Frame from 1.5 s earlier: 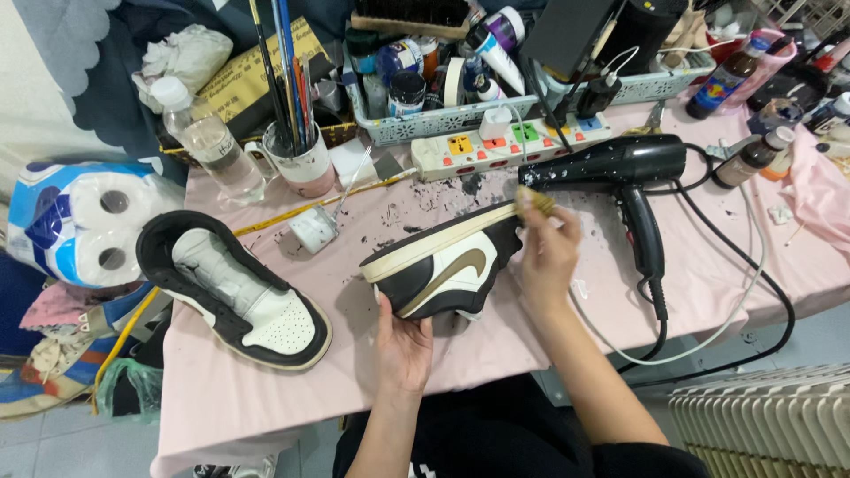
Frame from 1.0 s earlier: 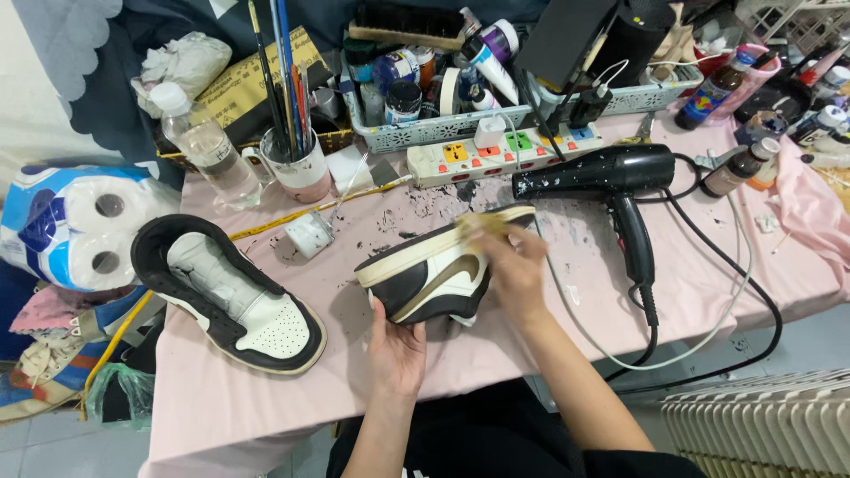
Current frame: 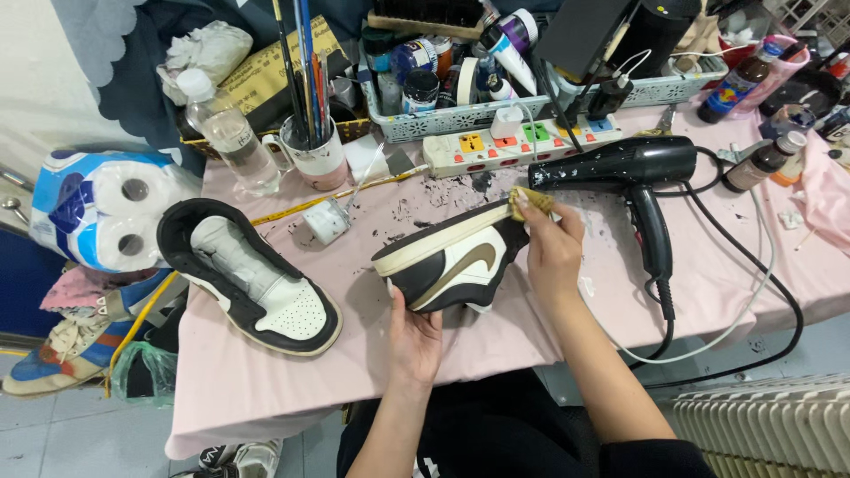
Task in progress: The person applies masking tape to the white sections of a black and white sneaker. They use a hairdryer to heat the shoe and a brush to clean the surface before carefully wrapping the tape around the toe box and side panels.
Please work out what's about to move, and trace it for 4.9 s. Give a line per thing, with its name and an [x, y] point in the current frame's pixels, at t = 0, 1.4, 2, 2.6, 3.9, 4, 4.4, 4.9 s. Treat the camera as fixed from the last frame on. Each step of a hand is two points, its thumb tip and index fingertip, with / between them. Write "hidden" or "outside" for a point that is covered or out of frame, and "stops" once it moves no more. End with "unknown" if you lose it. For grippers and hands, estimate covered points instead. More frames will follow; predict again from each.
small yellow sandpaper piece: [530, 202] [478, 230] [522, 208] [550, 212] [578, 178] [550, 158] [459, 145] [459, 145]
black hair dryer: [634, 166] [634, 166] [634, 166] [634, 166] [634, 166] [634, 166] [634, 166] [654, 165]
left hand: [393, 292]/[410, 278] [392, 297]/[408, 282] [391, 294]/[410, 280] [380, 297]/[400, 280] [444, 289]/[438, 261] [428, 295]/[428, 266] [402, 240]/[419, 218] [404, 217]/[408, 220]
right hand: [529, 223]/[518, 206] [492, 240]/[495, 232] [530, 233]/[524, 214] [556, 226]/[558, 206] [587, 194]/[590, 176] [558, 177]/[558, 162] [561, 168]/[589, 139] [650, 227]/[661, 221]

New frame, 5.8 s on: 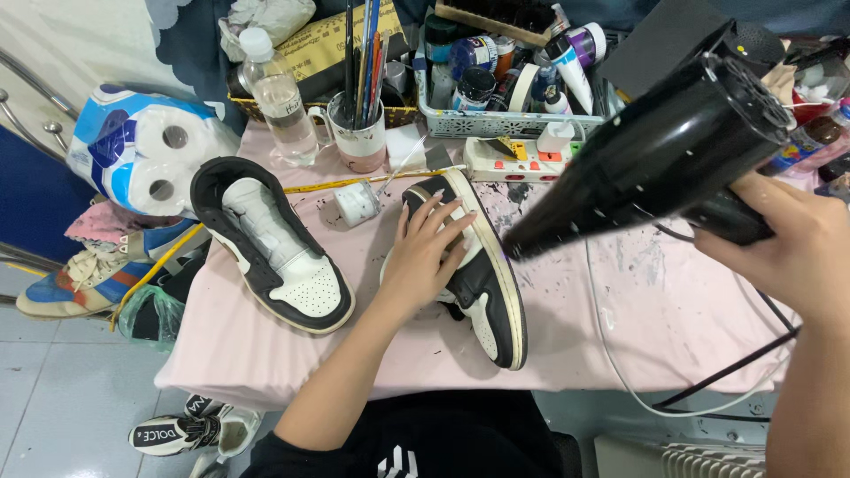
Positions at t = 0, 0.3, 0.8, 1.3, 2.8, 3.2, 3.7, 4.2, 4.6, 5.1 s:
black hair dryer: [671, 153] [660, 187] [594, 104] [644, 98] [679, 212] stops
wooden shoe brush with black bristles: [494, 16] [494, 16] [494, 16] [494, 16] [494, 16] [486, 4] [600, 161] [523, 175] [557, 234] [535, 223]
left hand: [464, 247]/[472, 217] [463, 249]/[467, 226] [463, 268]/[485, 239] [457, 237]/[462, 237] [478, 246]/[494, 230] [468, 241]/[483, 229] [517, 245]/[448, 163] [463, 230]/[433, 194] [452, 226]/[432, 198] [451, 227]/[433, 199]
right hand: [698, 227]/[711, 172] [699, 243]/[701, 193] [642, 178]/[653, 120] [681, 190]/[701, 132] [540, 65]/[553, 9] [523, 34]/outside [675, 138]/[695, 103] [516, 200]/[532, 137] [572, 278]/[539, 223] [560, 276]/[536, 223]

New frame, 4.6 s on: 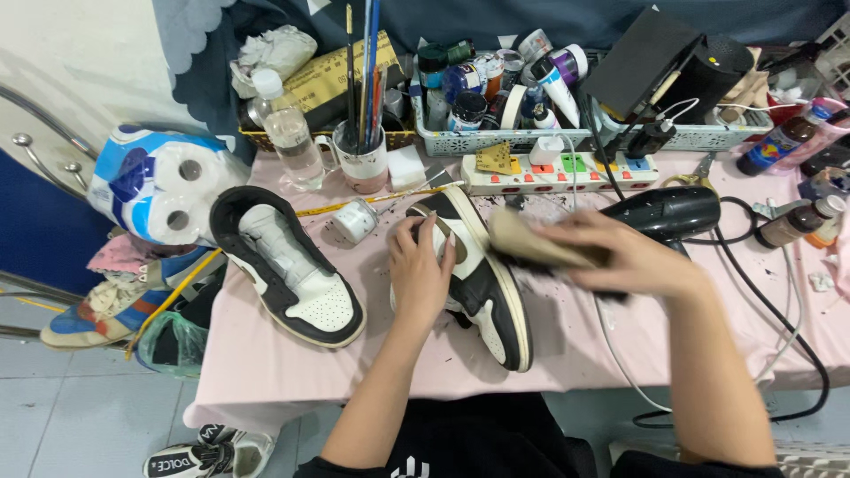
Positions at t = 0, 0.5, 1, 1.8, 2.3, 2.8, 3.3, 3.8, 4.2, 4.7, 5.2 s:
black and white sneaker with brown swoosh: [474, 279] [471, 280] [470, 279] [469, 282] [469, 285] [466, 277] [476, 284] [473, 278] [481, 272] [504, 227] [506, 223]
wooden shoe brush with black bristles: [547, 246] [528, 236] [523, 238] [548, 310] [559, 324] [511, 220] [540, 68] [490, 82] stops
left hand: [450, 243]/[430, 217] [449, 243]/[431, 218] [448, 245]/[429, 218] [448, 246]/[429, 220] [447, 243]/[404, 220] [442, 228]/[443, 229] [448, 232]/[448, 236] [442, 229]/[443, 230] [458, 228]/[455, 217] [469, 146]/[474, 153] [469, 135]/[475, 155]
right hand: [566, 286]/[531, 236] [556, 285]/[530, 236] [545, 282]/[524, 233] [577, 343]/[541, 300] [596, 354]/[551, 316] [517, 247]/[498, 197] [572, 53]/[535, 60] [521, 125]/[529, 88] [529, 294]/[528, 260] [587, 291]/[544, 258] [570, 311]/[552, 252]

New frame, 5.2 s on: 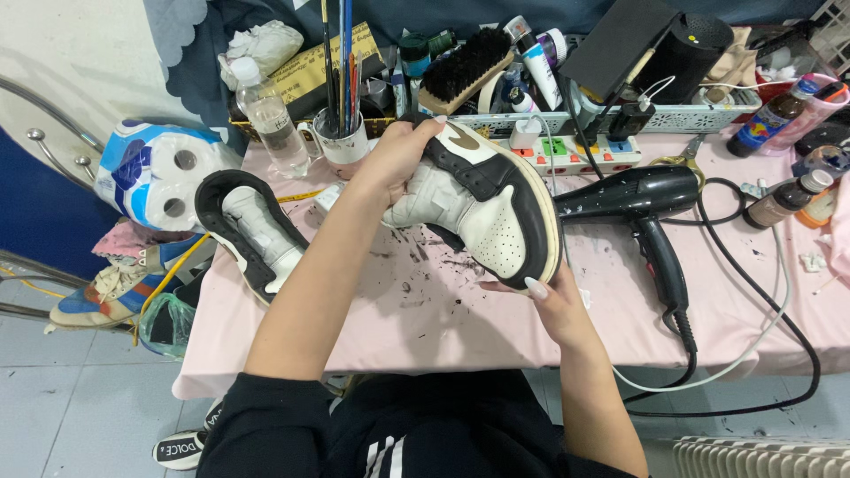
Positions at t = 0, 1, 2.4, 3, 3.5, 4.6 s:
black and white sneaker with brown swoosh: [478, 204] [507, 239] [472, 265] [472, 265] [484, 263] [483, 233]
small white paint jar: [328, 199] [328, 199] [358, 195] [354, 199] [336, 202] [336, 202]
thin white applicator stick: [390, 174] [390, 174] [390, 174] [390, 168] [463, 103] [480, 96]
left hand: [440, 119]/[449, 139] [485, 279]/[452, 180] [366, 214]/[344, 173] [367, 218]/[325, 157] [437, 300]/[430, 262] [438, 254]/[424, 231]
right hand: [533, 285]/[522, 232] [602, 284]/[552, 255] [472, 200]/[459, 170] [425, 160]/[424, 154] [518, 164]/[510, 160] [564, 140]/[553, 135]

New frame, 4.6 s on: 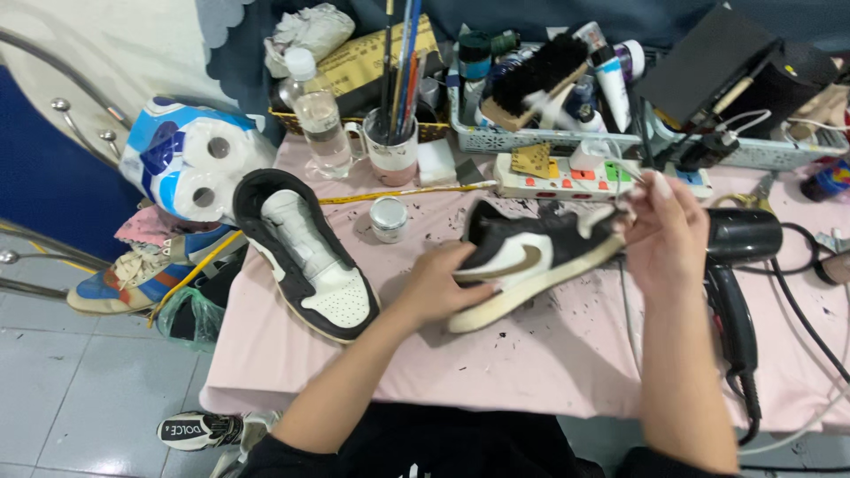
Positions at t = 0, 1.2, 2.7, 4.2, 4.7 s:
black and white sneaker with brown swoosh: [534, 262] [523, 278] stops
wooden shoe brush with black bristles: [537, 81] [537, 81] [537, 81] [602, 45] [599, 94]
small white paint jar: [388, 219] [393, 201] stops
thin white applicator stick: [582, 133] [402, 169] stops
roll of masking tape: [556, 106] [556, 106] [589, 221] [604, 257] [603, 254]
left hand: [494, 288]/[479, 260] [388, 226]/[386, 213] [541, 231]/[548, 190] [586, 62]/[537, 24] [549, 122]/[559, 64]
right hand: [658, 185]/[645, 177] [389, 128]/[409, 136] [649, 239]/[629, 235] [584, 284]/[588, 274] [585, 282]/[589, 275]

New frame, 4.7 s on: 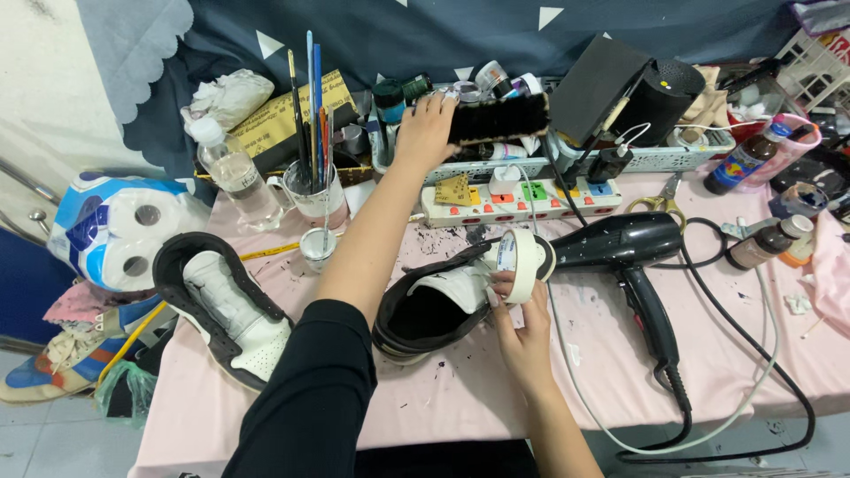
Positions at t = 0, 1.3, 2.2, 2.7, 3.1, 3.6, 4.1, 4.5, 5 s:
black and white sneaker with brown swoosh: [445, 303] [453, 296] [422, 302] [404, 299] stops
wooden shoe brush with black bristles: [491, 121] [436, 84] stops
roll of masking tape: [518, 267] [546, 202] [537, 276] [440, 279] [411, 276] [413, 287] [453, 274] [444, 278] [445, 281]
left hand: [456, 150]/[453, 98] [427, 361]/[417, 329] [384, 315]/[365, 277] [404, 301]/[404, 268] [371, 284]/[371, 252] [364, 298]/[373, 254] [438, 323]/[416, 275] [434, 333]/[423, 278] [433, 339]/[415, 265]
right hand: [493, 298]/[495, 291] [535, 223]/[532, 217] [557, 295]/[538, 288] [462, 264]/[451, 252] [434, 300]/[446, 268] [444, 300]/[450, 284] [424, 311]/[432, 292] [423, 318]/[427, 302] [426, 321]/[428, 303]

